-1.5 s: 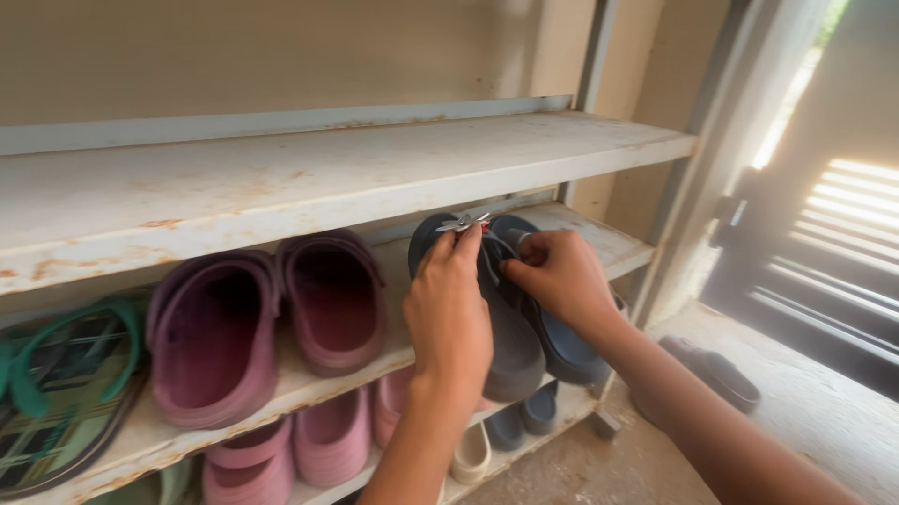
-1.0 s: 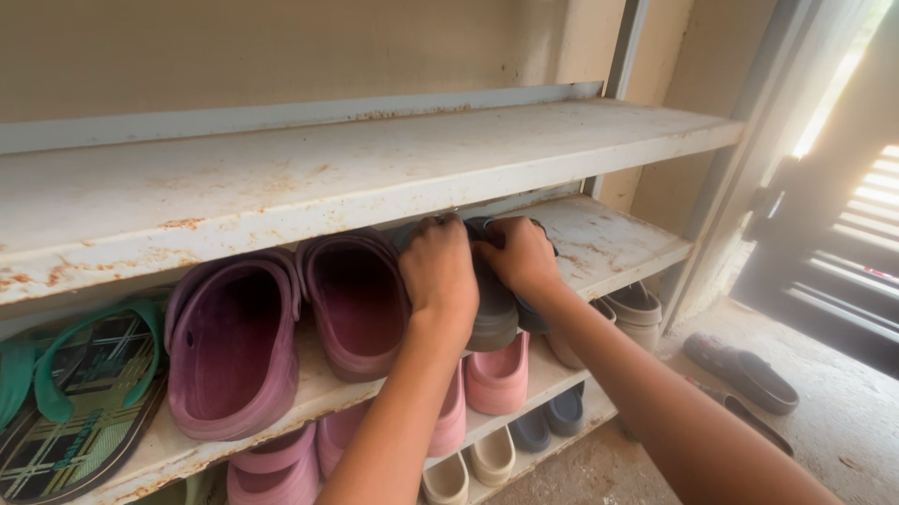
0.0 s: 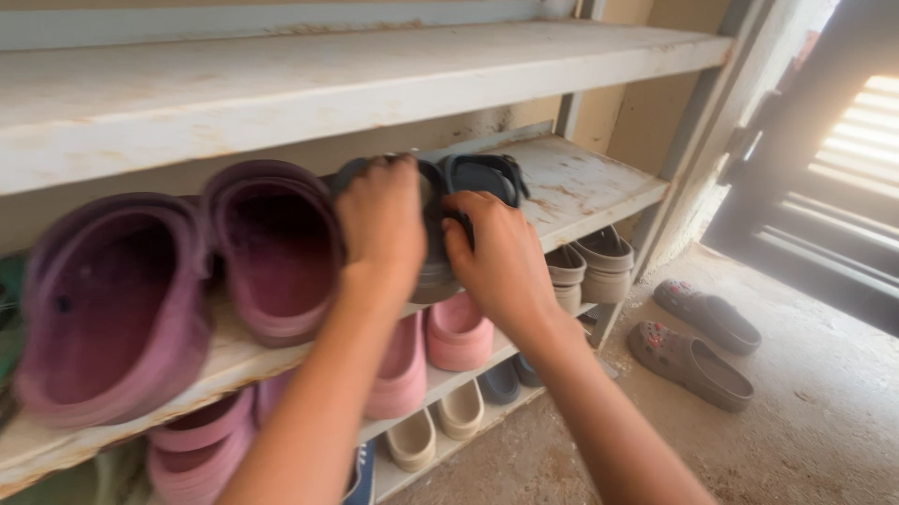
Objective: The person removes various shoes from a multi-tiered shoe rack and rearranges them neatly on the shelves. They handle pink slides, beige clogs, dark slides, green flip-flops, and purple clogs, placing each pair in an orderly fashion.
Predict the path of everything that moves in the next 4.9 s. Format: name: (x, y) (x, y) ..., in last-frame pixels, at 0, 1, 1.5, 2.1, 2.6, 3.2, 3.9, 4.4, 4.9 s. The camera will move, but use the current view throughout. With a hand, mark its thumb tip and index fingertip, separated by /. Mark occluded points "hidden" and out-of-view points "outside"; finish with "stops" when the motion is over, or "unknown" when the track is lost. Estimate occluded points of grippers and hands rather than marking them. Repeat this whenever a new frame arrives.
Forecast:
dark gray flip-flop with flower: (400, 231) hidden hidden hidden hidden hidden hidden (384, 217) (384, 217)
dark gray flip-flop with buckle: (487, 203) (445, 194) stops
taupe left clog with red charms: (690, 365) (690, 365) (678, 359) (653, 412) (635, 426) (629, 429) (614, 453) (574, 467) (500, 483)
taupe right clog with red charms: (707, 316) (707, 316) (707, 316) (707, 316) (707, 316) (711, 320) (729, 422) (684, 441) (582, 464)
left hand: (399, 190)/(404, 165) (689, 345)/(696, 325) (710, 391)/(707, 370) (669, 412)/(662, 399) (660, 466)/(643, 432) (650, 465)/(639, 437) (662, 503)/(635, 471) (590, 484)/(583, 487) outside/(522, 497)
right hand: (455, 218)/(448, 202) (709, 365)/(700, 354) (684, 379)/(690, 351) (661, 405)/(649, 397) (694, 351)/(695, 331) (718, 358)/(713, 354) (683, 432)/(695, 404) (663, 454)/(662, 435) (565, 495)/(556, 465)

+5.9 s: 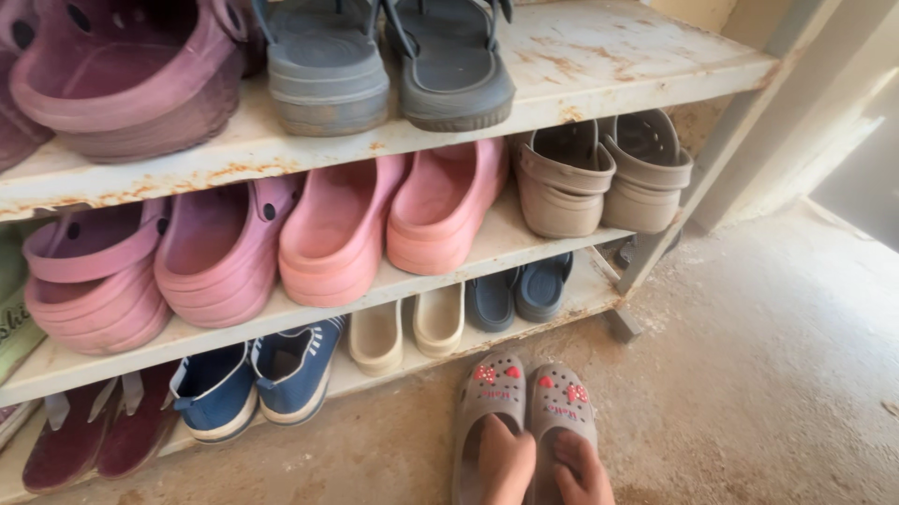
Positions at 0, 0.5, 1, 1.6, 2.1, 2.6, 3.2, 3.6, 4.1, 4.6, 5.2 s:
taupe left clog with red charms: (490, 428) (491, 428) (490, 428) (495, 427) (502, 426) (490, 445) (493, 440) (488, 431) (489, 431) (492, 435) (539, 422)
taupe right clog with red charms: (563, 432) (570, 435) (576, 436) (590, 440) (592, 435) (570, 443) (566, 444) (562, 443) (558, 440) (567, 444) (628, 425)
left hand: (523, 431)/(494, 414) (501, 400)/(505, 412) (473, 407)/(484, 418) (461, 403)/(495, 415) (467, 402)/(494, 410) (493, 429)/(502, 430) (489, 405)/(502, 408) (483, 392)/(501, 398) (496, 396)/(502, 400) (517, 400)/(506, 412) (568, 397)/(554, 406)
right hand: (558, 463)/(560, 433) (559, 416)/(551, 420) (588, 415)/(582, 427) (615, 419)/(579, 430) (606, 407)/(583, 414) (574, 422)/(557, 426) (554, 427)/(541, 431) (554, 429)/(539, 431) (550, 412)/(535, 412) (558, 424)/(545, 425) (613, 417)/(605, 421)

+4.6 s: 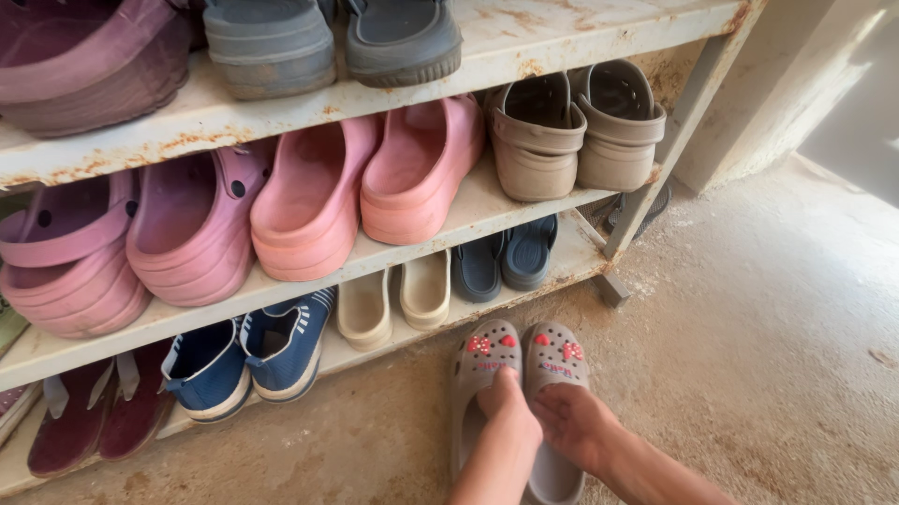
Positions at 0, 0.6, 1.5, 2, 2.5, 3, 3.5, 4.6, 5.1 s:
taupe left clog with red charms: (486, 404) (530, 388) (533, 365) (550, 327) (485, 241) (507, 233) outside outside outside
taupe right clog with red charms: (556, 407) (609, 380) (638, 337) (710, 300) (681, 189) (715, 188) outside (643, 0) outside
left hand: (509, 368)/(501, 382) (557, 362)/(545, 372) (584, 346)/(553, 326) (647, 314)/(579, 261) (645, 191)/(512, 163) (742, 195)/(543, 138) outside outside outside
right hand: (551, 389)/(539, 392) (603, 379)/(596, 383) (633, 370)/(615, 342) (655, 352)/(642, 310) (664, 266)/(629, 195) (700, 273)/(664, 195) outside outside (566, 18)/outside

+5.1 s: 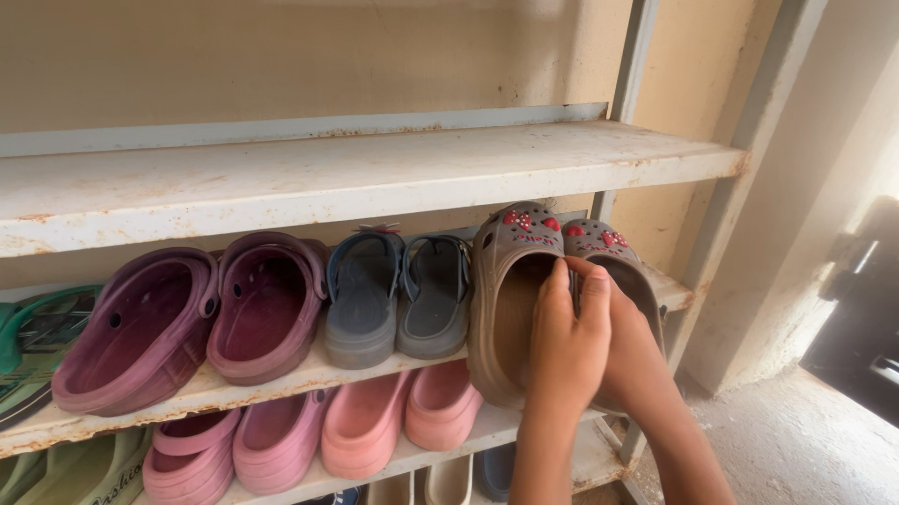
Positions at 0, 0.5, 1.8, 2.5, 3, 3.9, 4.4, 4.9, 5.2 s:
taupe left clog with red charms: (517, 304) (517, 306) (528, 308) (538, 312) (534, 301) (519, 277) (513, 281) (515, 275) (516, 271)
taupe right clog with red charms: (614, 304) (608, 303) (617, 296) (622, 298) (617, 294) (589, 269) (584, 269) (586, 262) (587, 258)
left hand: (597, 268)/(568, 254) (580, 375)/(561, 306) (613, 374)/(568, 297) (620, 362)/(570, 281) (552, 382)/(559, 323) (545, 327)/(556, 288) (566, 343)/(560, 290) (570, 342)/(563, 305) (578, 339)/(568, 291)
right hand: (559, 318)/(570, 262) (566, 317)/(571, 261) (595, 298)/(582, 267) (639, 362)/(618, 296) (619, 361)/(599, 306) (604, 310)/(592, 289) (583, 329)/(572, 280) (579, 321)/(569, 288) (586, 318)/(578, 279)

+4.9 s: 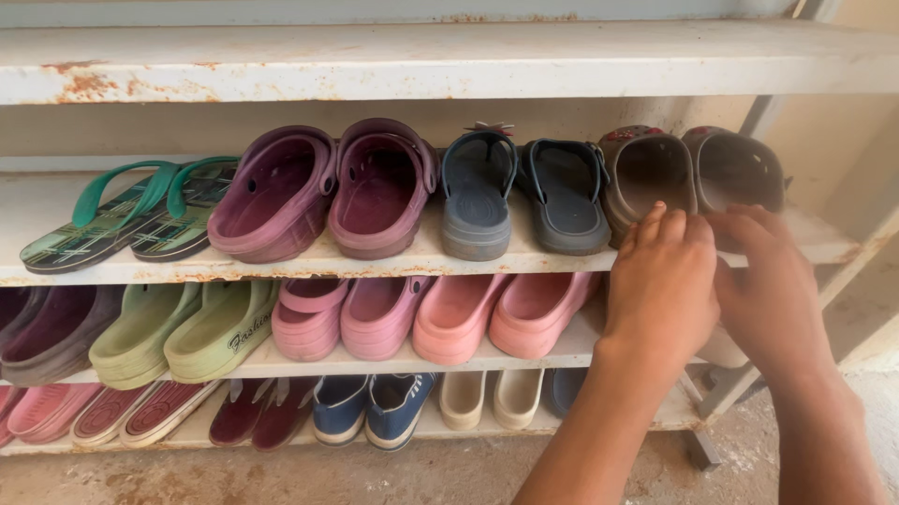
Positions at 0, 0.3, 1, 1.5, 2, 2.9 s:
left hand: (694, 273)/(694, 232) (707, 270)/(706, 215) (649, 266)/(649, 185) (300, 317)/(292, 256) (190, 328)/(198, 286) outside
right hand: (709, 252)/(704, 214) (720, 249)/(720, 205) (658, 231)/(652, 192) (323, 274)/(311, 251) (241, 319)/(237, 278) outside

